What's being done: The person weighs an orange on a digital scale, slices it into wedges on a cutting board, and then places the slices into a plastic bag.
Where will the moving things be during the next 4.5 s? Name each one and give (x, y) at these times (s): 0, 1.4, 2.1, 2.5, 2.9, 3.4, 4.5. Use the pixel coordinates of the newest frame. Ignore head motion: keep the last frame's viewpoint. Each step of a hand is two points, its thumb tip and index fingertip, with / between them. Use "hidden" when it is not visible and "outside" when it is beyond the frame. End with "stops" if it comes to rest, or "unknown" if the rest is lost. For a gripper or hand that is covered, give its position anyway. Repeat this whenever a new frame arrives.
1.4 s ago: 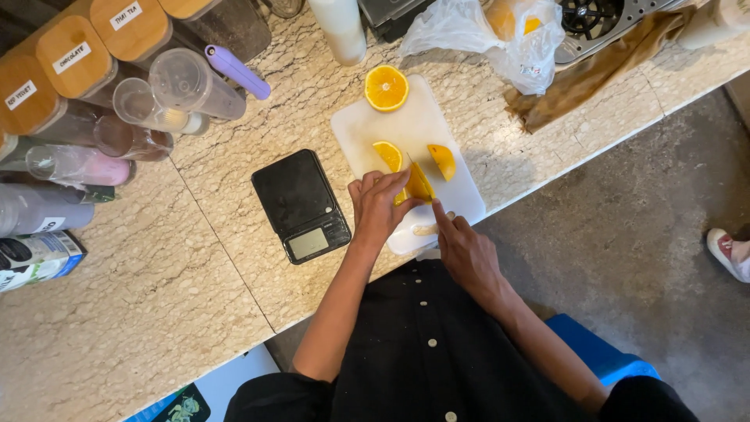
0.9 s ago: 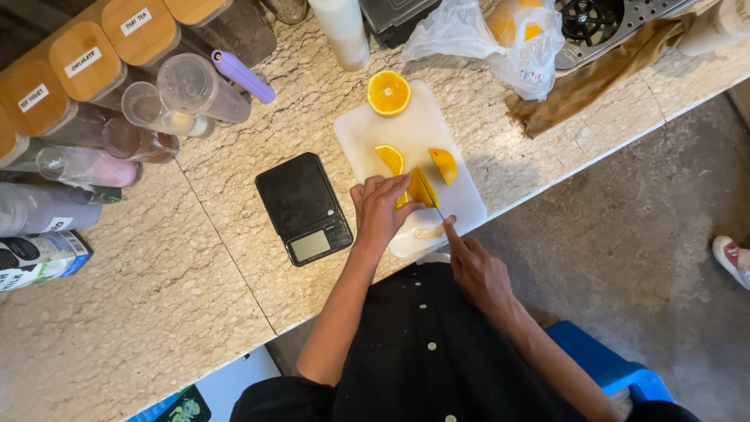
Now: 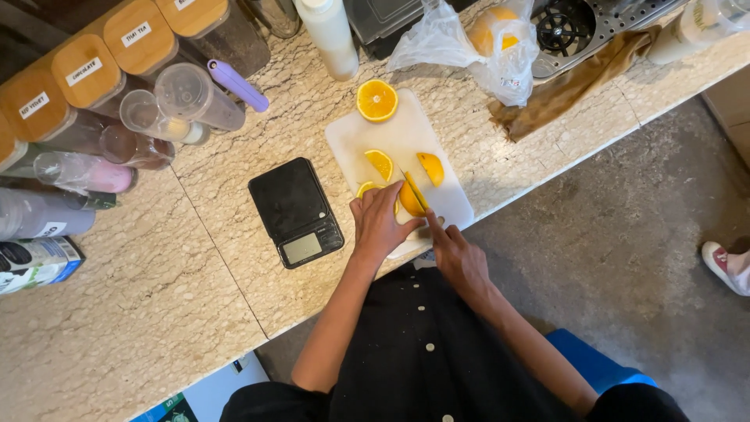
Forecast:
knife with dark handle: (424, 206) (445, 222) (428, 203) (441, 192) (457, 198) (439, 219) (436, 219)
large orange chunk: (411, 197) (369, 199) (368, 202) (390, 205) (412, 191) stops
half-moon orange slice: hidden (414, 186) (399, 150) (386, 152) stops
left hand: (421, 221)/(403, 186) (384, 219)/(350, 185) (384, 222)/(349, 188) (402, 225)/(374, 186) (420, 211)/(405, 172) (423, 204)/(407, 174) (422, 204)/(406, 175)
right hand: (439, 241)/(428, 212) (461, 235)/(450, 219) (438, 209)/(428, 188) (451, 214)/(445, 191) (462, 220)/(461, 199) (448, 245)/(441, 219) (442, 246)/(437, 218)

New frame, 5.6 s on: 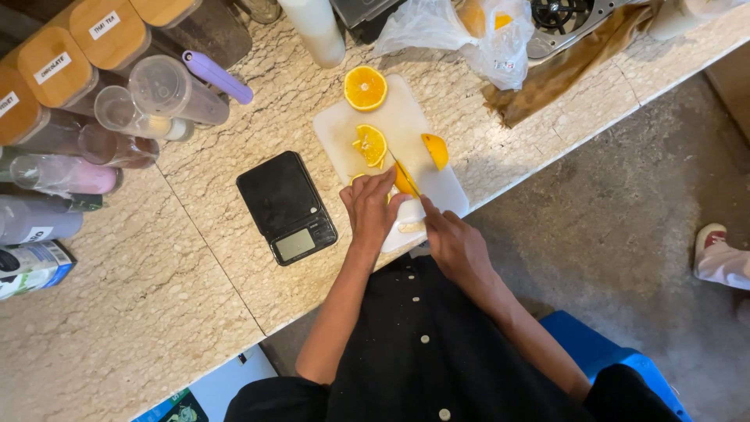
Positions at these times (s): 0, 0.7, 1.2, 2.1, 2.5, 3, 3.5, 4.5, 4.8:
knife with dark handle: (420, 196) (416, 197) (427, 222) (429, 217) (457, 223) (448, 219) (455, 186) (479, 137) (477, 172)
large orange chunk: (403, 181) (402, 183) (403, 185) (377, 176) (348, 187) (334, 205) (329, 208) (338, 210) (319, 217)
left hand: (407, 199)/(393, 172) (408, 200)/(394, 173) (410, 203)/(392, 172) (394, 193)/(370, 164) (363, 201)/(329, 179) (346, 215)/(313, 198) (338, 222)/(306, 203) (353, 225)/(317, 204) (331, 230)/(295, 213)
right hand: (428, 227)/(422, 202) (424, 223)/(418, 198) (439, 246)/(432, 219) (442, 246)/(434, 221) (469, 249)/(466, 225) (457, 241)/(455, 222) (464, 220)/(470, 195) (501, 164)/(504, 147) (504, 202)/(510, 185)

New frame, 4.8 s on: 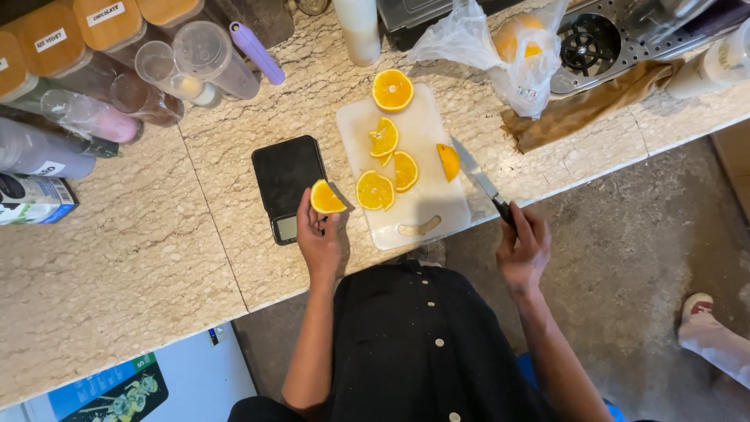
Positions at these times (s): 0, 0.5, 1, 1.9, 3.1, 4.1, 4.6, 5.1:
knife with dark handle: (485, 186) (494, 146) stops
large orange chunk: (326, 198) (368, 210) (426, 216) (537, 69) hidden hidden hidden hidden
orange end wedge: (448, 162) (448, 162) (448, 162) (448, 162) (448, 162) (448, 158) (573, 46) (560, 47)
clear plastic bag with oranges: (510, 53) (510, 53) (510, 53) (510, 53) (503, 65) (527, 29) (527, 29) (530, 37)
left hand: (336, 212)/(304, 190) (379, 229)/(352, 194) (418, 232)/(417, 191) (480, 63)/(476, 64) (483, 72)/(479, 71) (401, 189)/(371, 172) (432, 131)/(410, 126) (523, 66)/(509, 60)
right hand: (506, 218)/(515, 202) (461, 195)/(479, 170) (416, 235)/(445, 197) (529, 89)/(537, 53) (501, 109)/(507, 57) (445, 168)/(435, 123) (614, 17)/(569, 12) (604, 6)/(571, 15)

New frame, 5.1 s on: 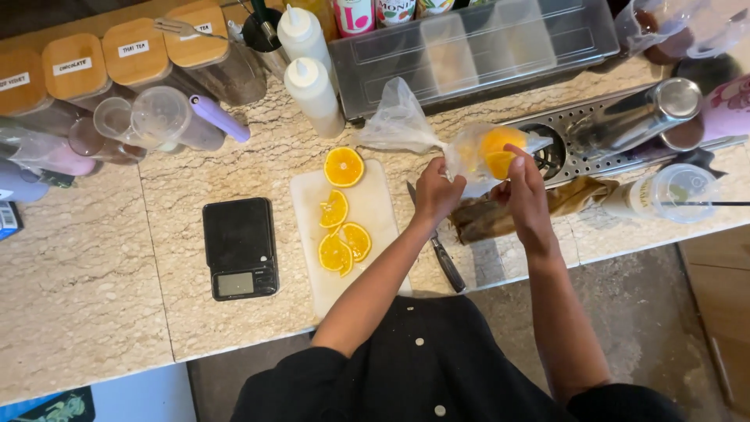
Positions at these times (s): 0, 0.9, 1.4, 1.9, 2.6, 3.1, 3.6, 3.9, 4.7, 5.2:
orange end wedge: (502, 164) (470, 182) hidden hidden hidden hidden hidden hidden hidden hidden
clear plastic bag with oranges: (475, 152) (484, 164) (473, 163) (476, 157) (456, 226) (434, 238) (387, 204) (386, 211) (441, 195) (455, 183)
left hand: (464, 179)/(455, 167) (453, 185)/(456, 161) (438, 173)/(435, 157) (434, 174)/(426, 161) (444, 238)/(438, 213) (397, 228)/(431, 207) (394, 219)/(354, 192) (373, 207)/(351, 191) (431, 219)/(421, 190) (446, 208)/(431, 173)
right hand: (527, 155)/(505, 148) (463, 174)/(490, 171) (456, 190)/(457, 186) (480, 156)/(487, 159) (459, 161)/(458, 197) (444, 174)/(440, 192) (420, 219)/(414, 208) (424, 237)/(437, 221) (452, 157)/(448, 151) (466, 156)/(479, 150)

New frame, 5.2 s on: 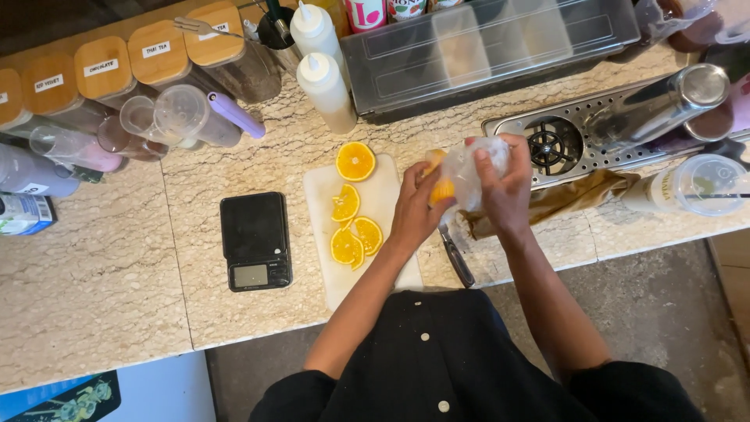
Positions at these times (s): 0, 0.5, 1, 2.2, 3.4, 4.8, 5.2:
clear plastic bag with oranges: (463, 176) (476, 186) (477, 196) (458, 205) (442, 235) (455, 218) (444, 209)
left hand: (455, 201)/(440, 167) (445, 188)/(440, 176) (433, 176)/(435, 186) (470, 209)/(466, 206) (439, 244)/(427, 237) (431, 212)/(424, 213) (420, 207)/(416, 208)
right hand: (472, 148)/(486, 141) (536, 160)/(536, 152) (522, 185)/(525, 175) (474, 171)/(452, 175) (470, 207)/(474, 221) (466, 192)/(470, 192) (448, 208)/(457, 193)

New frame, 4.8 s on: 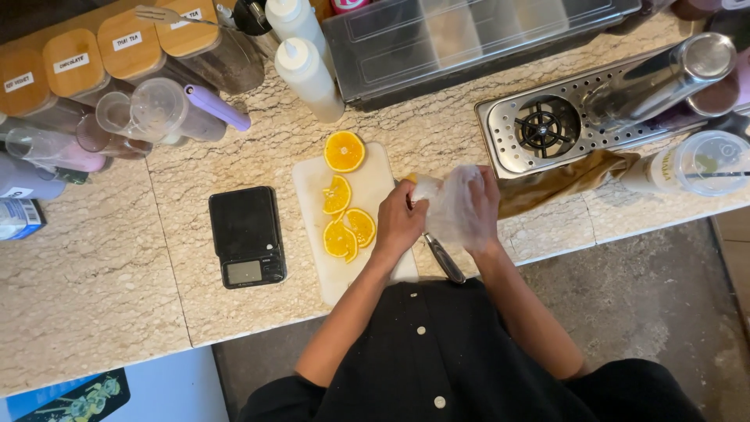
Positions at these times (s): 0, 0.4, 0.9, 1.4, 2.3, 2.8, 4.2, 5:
clear plastic bag with oranges: (448, 205) (437, 197) (424, 202) (421, 193) (428, 205) (426, 206) (423, 219) (420, 222)
left hand: (423, 200)/(417, 201) (412, 196)/(408, 197) (414, 203)/(417, 199) (411, 205)/(420, 183) (420, 201)/(424, 183) (410, 191)/(412, 182) (413, 207)/(420, 211) (414, 209)/(414, 198)
right hand: (459, 178)/(463, 178) (441, 195)/(450, 180) (415, 183)/(413, 176) (426, 199)/(415, 165) (432, 195)/(407, 161) (426, 189)/(427, 178) (424, 194)/(421, 176) (417, 206)/(420, 196)

